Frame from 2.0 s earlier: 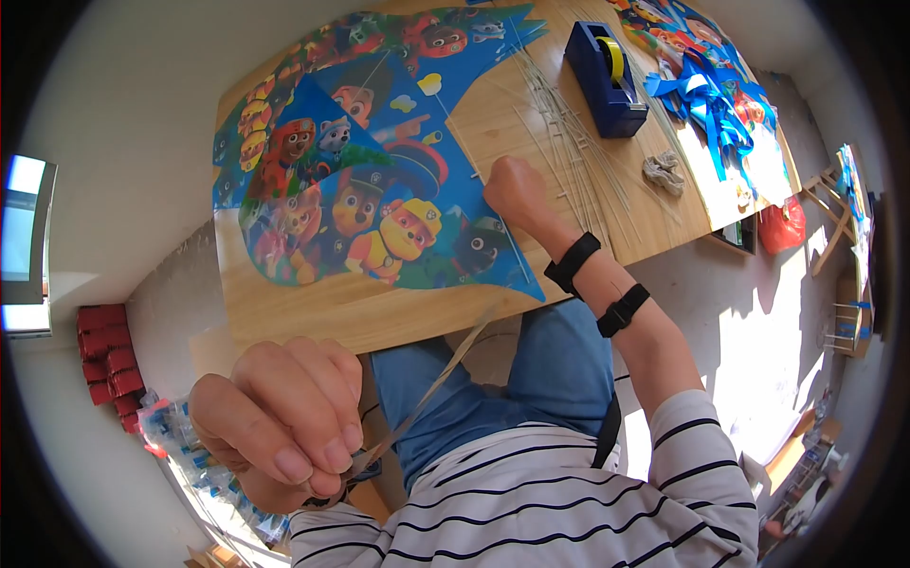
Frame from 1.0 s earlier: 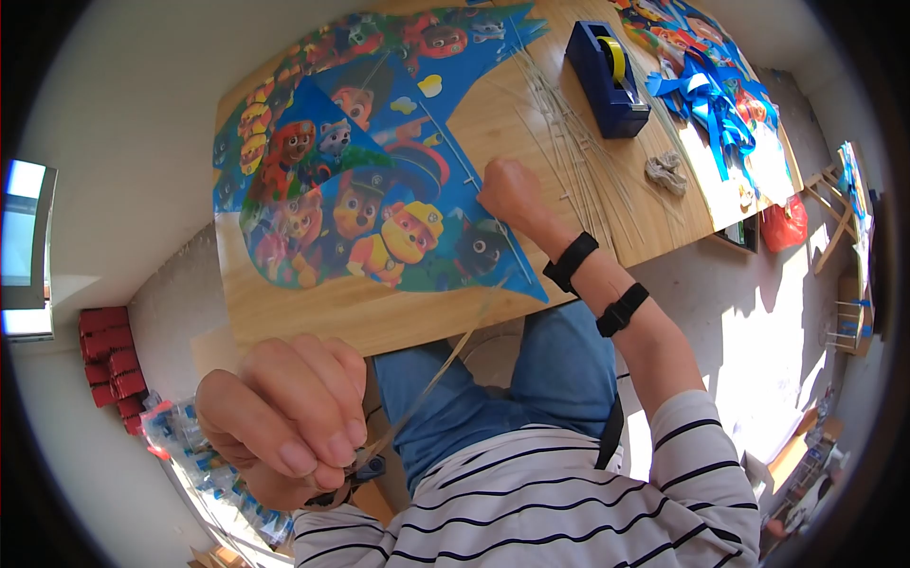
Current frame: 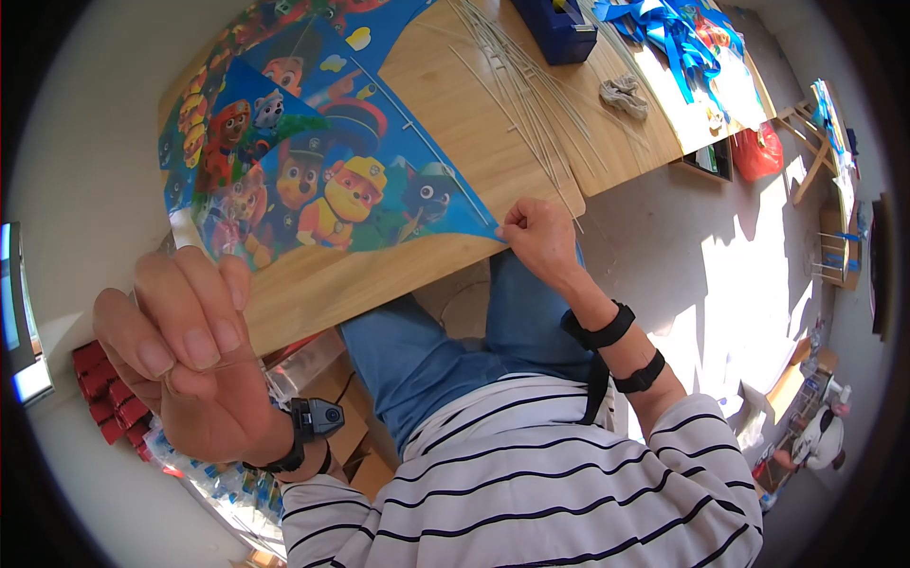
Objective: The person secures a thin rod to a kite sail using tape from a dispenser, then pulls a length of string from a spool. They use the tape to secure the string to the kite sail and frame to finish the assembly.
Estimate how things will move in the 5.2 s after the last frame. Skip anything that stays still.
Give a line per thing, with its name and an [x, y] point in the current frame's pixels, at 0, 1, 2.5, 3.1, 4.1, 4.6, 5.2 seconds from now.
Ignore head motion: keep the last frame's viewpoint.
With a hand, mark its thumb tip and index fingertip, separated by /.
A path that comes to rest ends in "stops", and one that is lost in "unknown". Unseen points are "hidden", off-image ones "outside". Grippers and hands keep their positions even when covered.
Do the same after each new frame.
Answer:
strip of clear tape: [363, 305] hidden [299, 276] [290, 277] [339, 71] [352, 71] [350, 60]
right hand: [502, 229]/[513, 228] [495, 224]/[504, 224] [430, 125]/[425, 126] stops

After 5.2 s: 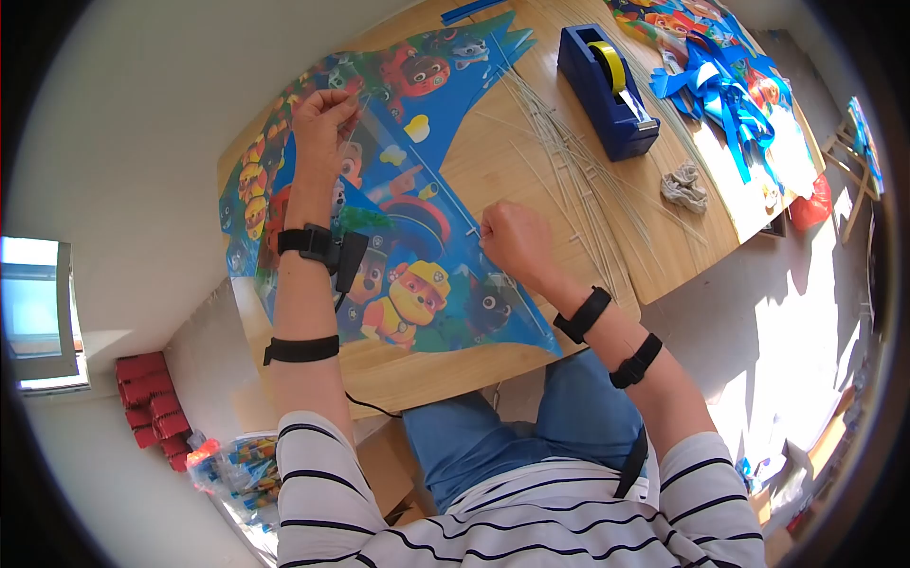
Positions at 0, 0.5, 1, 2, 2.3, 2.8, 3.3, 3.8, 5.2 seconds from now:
strip of clear tape: [409, 163] [420, 211] [488, 400] [540, 466] [546, 471] [547, 463] [550, 463] [545, 494] [571, 420]
left hand: [352, 99]/[346, 96] [342, 154]/[331, 150] [443, 420]/[411, 410] [534, 497]/[522, 496] [558, 514]/[549, 516] [577, 516]/[574, 522] [567, 506]/[561, 510] [538, 494]/[516, 487] [483, 293]/[470, 255]
right hand: [495, 234]/[494, 236] [494, 233]/[493, 235] [511, 258]/[511, 256] [509, 261]/[515, 253] [508, 258]/[515, 250] [504, 259]/[515, 250] [509, 262]/[521, 260] [573, 503]/[572, 497] [612, 480]/[611, 487]

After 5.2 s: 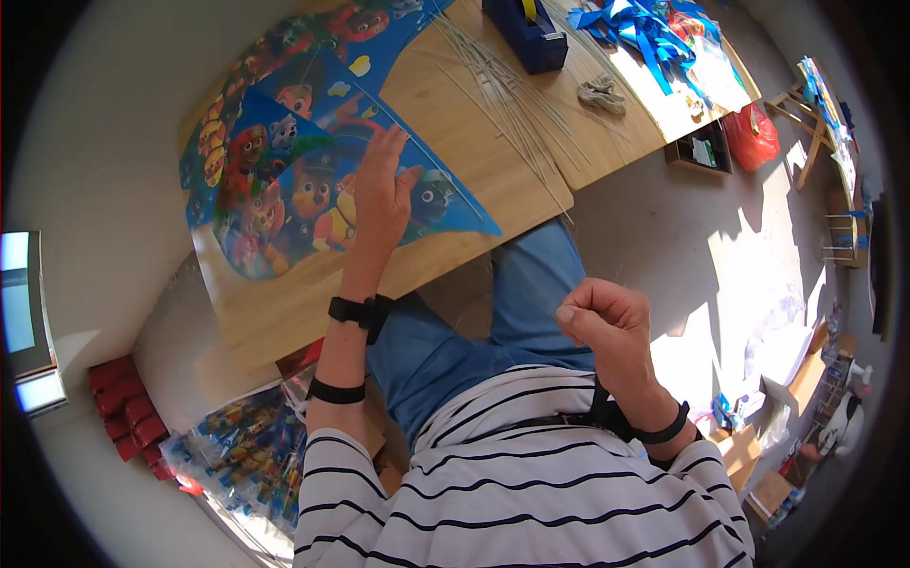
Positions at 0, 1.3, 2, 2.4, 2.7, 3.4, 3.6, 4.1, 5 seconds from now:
strip of clear tape: [505, 244] [563, 284] [675, 369] [745, 399] [750, 361] [732, 321] [718, 303] [659, 282] [667, 264]
right hand: [565, 312]/[567, 323] [683, 394]/[679, 396] [707, 399]/[707, 403] [754, 397]/[751, 403] [750, 370]/[750, 375] [745, 326]/[744, 334] [734, 310]/[733, 323] [680, 283]/[687, 292] [690, 262]/[708, 262]

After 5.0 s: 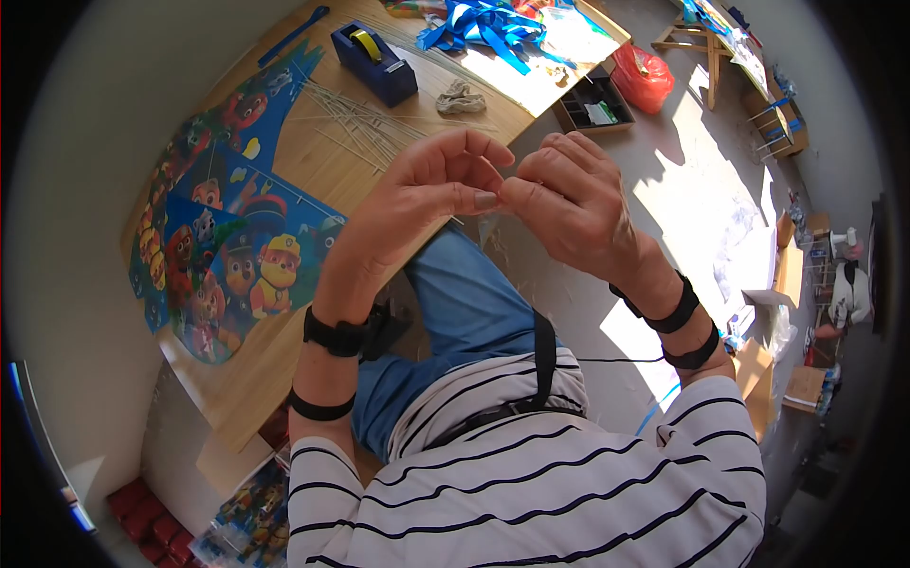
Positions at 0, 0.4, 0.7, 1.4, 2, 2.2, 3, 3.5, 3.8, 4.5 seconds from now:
strip of clear tape: [492, 216] [487, 205] [478, 200] [462, 190] [456, 175] [451, 176] [447, 179] [452, 183] [423, 182] [394, 175]
left hand: [493, 196]/[508, 161] [488, 182]/[506, 149] [474, 174]/[478, 139] [427, 162]/[400, 144] [445, 169]/[444, 137] [439, 171]/[430, 134] [431, 173]/[404, 149] [438, 176]/[410, 156] [404, 169]/[379, 157] [382, 177]/[354, 165]
right hand: [521, 205]/[532, 196] [502, 187]/[525, 175] [495, 183]/[519, 170] [484, 185]/[480, 171] [466, 173]/[463, 156] [462, 173]/[464, 154] [463, 171]/[470, 164] [468, 187]/[460, 173] [475, 176]/[472, 156] [403, 183]/[408, 175]

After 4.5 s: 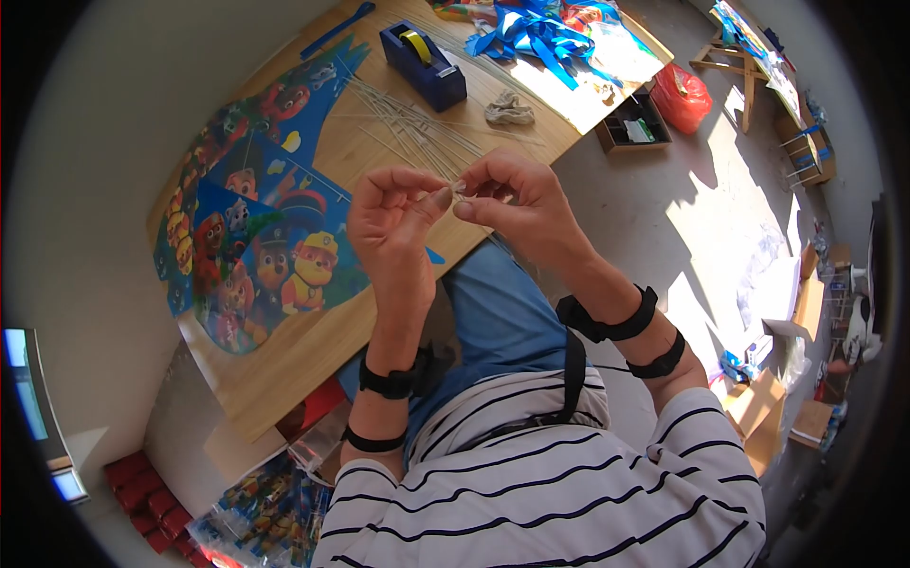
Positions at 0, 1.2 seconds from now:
strip of clear tape: [456, 190] [437, 193]
left hand: [444, 191]/[417, 176] [425, 191]/[422, 150]
right hand: [465, 199]/[470, 191] [439, 202]/[444, 197]

